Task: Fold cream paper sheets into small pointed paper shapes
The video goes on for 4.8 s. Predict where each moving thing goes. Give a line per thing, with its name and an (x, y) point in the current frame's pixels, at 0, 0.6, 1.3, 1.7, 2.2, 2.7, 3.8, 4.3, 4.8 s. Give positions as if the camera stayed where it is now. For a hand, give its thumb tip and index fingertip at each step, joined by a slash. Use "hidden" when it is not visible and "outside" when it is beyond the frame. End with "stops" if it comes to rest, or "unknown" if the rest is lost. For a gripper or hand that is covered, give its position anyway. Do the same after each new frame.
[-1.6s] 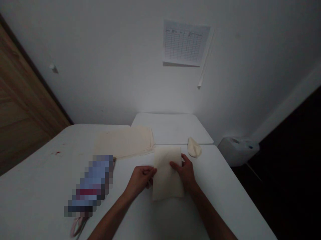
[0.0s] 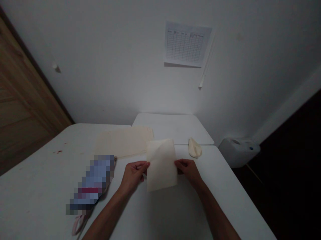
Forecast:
folded cream paper sheet: (162, 165) (166, 158) (167, 157) (165, 157) (165, 165) (164, 166) (165, 167) (165, 171) (166, 172)
left hand: (151, 163)/(152, 166) (157, 168)/(153, 176) (157, 169)/(154, 179) (156, 167)/(153, 177) (156, 174)/(151, 187) (152, 177)/(149, 187) (149, 187)/(154, 187) (167, 219)/(171, 194) (173, 220)/(178, 193)
right hand: (175, 162)/(174, 165) (178, 159)/(177, 162) (179, 158)/(177, 161) (176, 161)/(176, 160) (176, 170)/(177, 167) (176, 173)/(174, 175) (178, 189)/(176, 179) (178, 192)/(176, 182) (184, 188)/(175, 183)

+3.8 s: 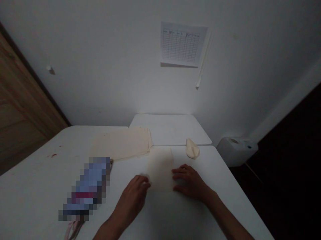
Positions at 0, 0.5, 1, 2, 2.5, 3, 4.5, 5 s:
folded cream paper sheet: (160, 169) (160, 173) (158, 176) stops
left hand: (146, 189)/(151, 189) (164, 222)/(168, 196) (170, 222)/(176, 195) (172, 221)/(176, 195) (174, 220)/(175, 194) (164, 200)/(167, 188) (170, 176)/(171, 163) (155, 175)/(155, 161)
right hand: (175, 190)/(173, 180) (175, 194)/(173, 184) (181, 190)/(172, 185) (181, 168)/(174, 160) (180, 162)/(175, 154) (174, 169)/(170, 166) stops

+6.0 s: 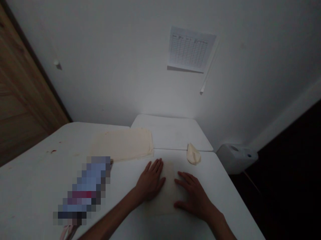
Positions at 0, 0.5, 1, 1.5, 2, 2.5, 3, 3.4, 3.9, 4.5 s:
folded cream paper sheet: (162, 187) (162, 187) (161, 190) (161, 193) (161, 195) (159, 185) (162, 188) (162, 197) (161, 197) (162, 181)
left hand: (165, 178)/(164, 164) (157, 174)/(156, 162) (155, 176)/(157, 165) (153, 175)/(158, 167) (151, 173)/(155, 162) (153, 161)/(152, 156) (142, 192)/(155, 189) (140, 210)/(156, 201) (141, 213)/(158, 202) (151, 188)/(151, 195)
right hand: (178, 208)/(176, 182) (178, 212)/(177, 183) (173, 172)/(171, 164) (171, 168)/(168, 160) (171, 169)/(168, 162) (170, 165)/(172, 168) (179, 184)/(173, 185) (182, 202)/(172, 204) (187, 213)/(171, 202) (178, 187)/(176, 180)

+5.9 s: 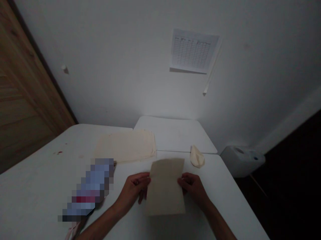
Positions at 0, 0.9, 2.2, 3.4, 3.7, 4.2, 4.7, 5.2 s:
folded cream paper sheet: (166, 187) (165, 200) (166, 196) (168, 193) (171, 187) (171, 187) (169, 184) (164, 176)
left hand: (151, 180)/(153, 181) (156, 172)/(159, 170) (161, 182)/(159, 194) (164, 186)/(160, 198) (168, 199)/(159, 210) (169, 197)/(161, 211) (167, 196)/(158, 206) (161, 187)/(157, 196)
right hand: (179, 181)/(179, 182) (169, 191)/(167, 191) (170, 180)/(170, 171) (172, 177)/(173, 170) (176, 174)/(178, 167) (176, 174)/(177, 167) (174, 174)/(177, 166) (169, 186)/(172, 171)

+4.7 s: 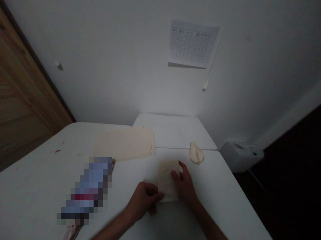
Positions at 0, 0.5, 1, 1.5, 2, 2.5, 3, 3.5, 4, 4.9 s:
folded cream paper sheet: (169, 181) (164, 172) (164, 171) (164, 170) (162, 175) stops
left hand: (166, 193)/(158, 202) (161, 183)/(157, 192) (161, 183)/(157, 197) (161, 185)/(157, 197) (157, 188)/(150, 202) (152, 191)/(147, 202) (151, 189)/(157, 188) (149, 204)/(163, 195) (153, 215)/(164, 199) (167, 225)/(172, 198)
right hand: (173, 171)/(176, 162) (168, 182)/(172, 167) (169, 181)/(172, 167) (169, 179)/(173, 167) (170, 182)/(166, 181) (171, 187)/(167, 190) (170, 191)/(169, 191) (173, 194)/(171, 194) (179, 200)/(172, 196) (181, 198)/(170, 194)

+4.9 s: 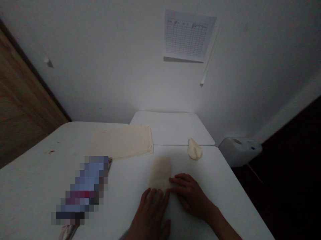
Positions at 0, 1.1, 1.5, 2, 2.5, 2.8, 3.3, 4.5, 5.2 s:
left hand: (165, 222)/(171, 194) (166, 223)/(172, 195) (165, 223)/(171, 195) (155, 191)/(164, 184) (158, 185)/(166, 174) (163, 179)/(167, 171) (168, 179)/(170, 164) (167, 177)/(169, 163) (154, 196)/(157, 173)
right hand: (179, 195)/(168, 191) (178, 178)/(169, 169) (178, 172)/(169, 164) (169, 176)/(168, 162) (168, 190)/(169, 163) (169, 193)/(170, 160) (170, 191)/(171, 160) (169, 193)/(170, 160) (173, 196)/(169, 161)

